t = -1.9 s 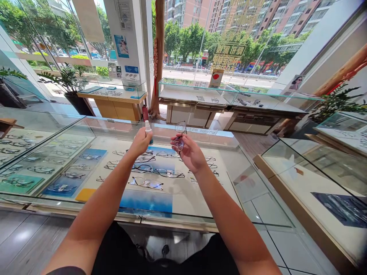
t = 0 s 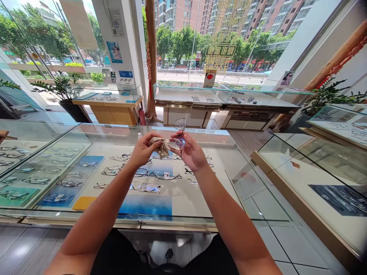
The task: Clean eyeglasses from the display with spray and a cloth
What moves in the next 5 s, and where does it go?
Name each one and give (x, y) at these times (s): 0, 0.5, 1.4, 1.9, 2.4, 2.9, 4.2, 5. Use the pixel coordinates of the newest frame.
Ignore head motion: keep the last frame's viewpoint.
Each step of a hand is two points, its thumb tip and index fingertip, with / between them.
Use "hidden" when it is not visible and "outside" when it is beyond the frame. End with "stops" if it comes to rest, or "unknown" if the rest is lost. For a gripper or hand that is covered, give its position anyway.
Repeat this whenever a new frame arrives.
thin dark-framed eyeglasses: (179, 134) (182, 134) (187, 131) (183, 133) (174, 137) stops
beige cleaning cloth: (161, 147) (167, 152) (168, 155) (163, 149) (162, 156) (164, 160) (168, 158) (170, 160)
left hand: (164, 141)/(162, 140) (168, 147)/(167, 141) (165, 145)/(165, 149) (161, 139)/(159, 139) (165, 140)/(161, 144) (169, 144)/(165, 145) (171, 147)/(171, 150) (174, 147)/(173, 154)
right hand: (183, 134)/(179, 134) (185, 134)/(181, 133) (190, 131)/(185, 131) (186, 132)/(181, 133) (174, 139)/(171, 138) (173, 140)/(170, 140) (171, 141)/(167, 141) (173, 139)/(168, 142)

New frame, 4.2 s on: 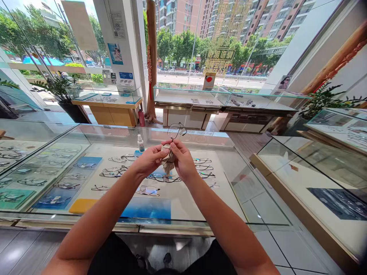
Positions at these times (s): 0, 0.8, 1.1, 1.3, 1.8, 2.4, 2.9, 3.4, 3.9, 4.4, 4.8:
thin dark-framed eyeglasses: (173, 140) (174, 140) (183, 136) (185, 134) (180, 136) (178, 137) (175, 138) (172, 141) (172, 140) (173, 141) (171, 146)
beige cleaning cloth: (168, 160) (170, 162) (169, 156) (167, 154) (169, 155) (172, 157) (171, 158) (167, 158) (166, 157) (167, 158) (163, 150)
left hand: (171, 149)/(171, 152) (174, 149)/(173, 156) (166, 141)/(170, 148) (163, 137)/(166, 143) unknown
right hand: (171, 143)/(166, 143) (173, 141)/(168, 144) (183, 135)/(178, 138) (186, 135)/(180, 138) (182, 136)/(175, 141) (179, 138)/(173, 141) (176, 139)/(170, 143) (171, 142)/(165, 146) (175, 142)/(169, 147) (172, 142)/(169, 147) (170, 146)/(168, 153)

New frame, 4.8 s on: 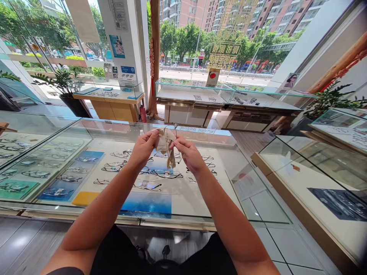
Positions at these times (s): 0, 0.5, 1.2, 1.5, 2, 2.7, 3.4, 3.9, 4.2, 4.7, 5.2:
thin dark-framed eyeglasses: (174, 142) (169, 144) (167, 144) (166, 144) (170, 146) (167, 148) (165, 148) (170, 145) (171, 145) (169, 147) (167, 145)
left hand: (160, 131)/(164, 136) (170, 142)/(169, 138) (170, 141)/(165, 140) (166, 137)/(162, 138) (167, 143)/(167, 135) (164, 135)/(163, 142) (168, 139)/(162, 143) (165, 139)/(166, 138) (170, 145)/(167, 137) (163, 134)/(163, 141) (169, 140)/(164, 142)
right hand: (173, 141)/(171, 149) (171, 144)/(171, 153) (166, 147)/(166, 156) (165, 148)/(165, 159) (172, 145)/(172, 154) (165, 149)/(166, 159) (164, 150)/(164, 159) (171, 145)/(171, 154) (170, 145)/(170, 155) (168, 146)/(168, 155) (166, 147)/(166, 157)

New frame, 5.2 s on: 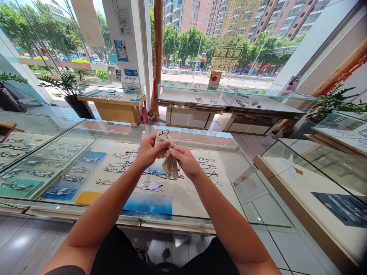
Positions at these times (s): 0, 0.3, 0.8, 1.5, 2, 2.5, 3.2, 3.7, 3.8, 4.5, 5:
thin dark-framed eyeglasses: (169, 147) (169, 146) (184, 135) (194, 120) (207, 128) (197, 129) (190, 94) (189, 92) stops
beige cleaning cloth: (167, 154) (165, 153) (161, 150) (151, 145) hidden hidden (143, 114) stops
left hand: (171, 141)/(166, 143) (161, 132)/(162, 139) (151, 124)/(150, 128) (158, 107)/(162, 116) (194, 140)/(194, 100) (189, 139)/(188, 114) (178, 110)/(160, 82) (175, 106)/(152, 75) (174, 105)/(153, 78) (177, 104)/(157, 84) (177, 105)/(158, 85)
right hand: (168, 148)/(168, 158) (170, 146)/(168, 155) (187, 136)/(184, 145) (199, 120)/(197, 133) (210, 126)/(214, 146) (202, 123)/(202, 135) (204, 111)/(220, 86) (204, 110)/(222, 82) (204, 109)/(224, 80) stops

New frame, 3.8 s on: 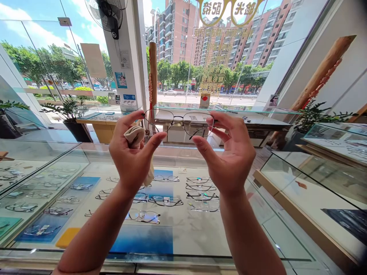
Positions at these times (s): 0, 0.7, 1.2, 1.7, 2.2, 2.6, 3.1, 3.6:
left hand: (166, 135)/(146, 112) (168, 134)/(149, 117) (168, 135)/(151, 117) (167, 136)/(150, 117) (172, 135)/(149, 119) (173, 135)/(150, 118) (174, 134)/(152, 119) (174, 136)/(157, 120)
right hand: (193, 137)/(207, 113) (194, 136)/(208, 113) (194, 136)/(208, 115) (194, 136)/(207, 117) (193, 136)/(207, 119) (193, 138)/(208, 120) (194, 138)/(211, 120) (194, 142)/(214, 120)

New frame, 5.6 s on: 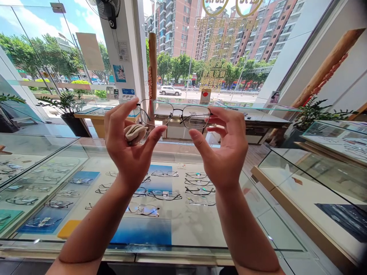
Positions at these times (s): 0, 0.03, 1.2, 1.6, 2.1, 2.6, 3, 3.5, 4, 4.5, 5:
thin dark-framed eyeglasses: (175, 115) (175, 115) (171, 117) (168, 120) (167, 116) (171, 119) (173, 121) stops
beige cleaning cloth: (135, 134) (135, 134) (141, 136) (143, 139) (137, 130) (142, 134) (147, 138) (144, 138) stops
left hand: (169, 131)/(141, 104) (169, 131)/(141, 104) (169, 130)/(137, 106) (172, 133)/(141, 109) (164, 125)/(140, 103) (166, 127)/(141, 105) (166, 130)/(147, 108) (173, 131)/(144, 111) (172, 131)/(146, 112) (176, 131)/(149, 112) (174, 129)/(148, 114)
right hand: (192, 131)/(206, 107) (192, 131)/(206, 107) (187, 131)/(198, 108) (181, 131)/(188, 111) (182, 129)/(193, 113) (206, 126)/(200, 117) (205, 126)/(200, 121) (206, 120)/(203, 118) stops

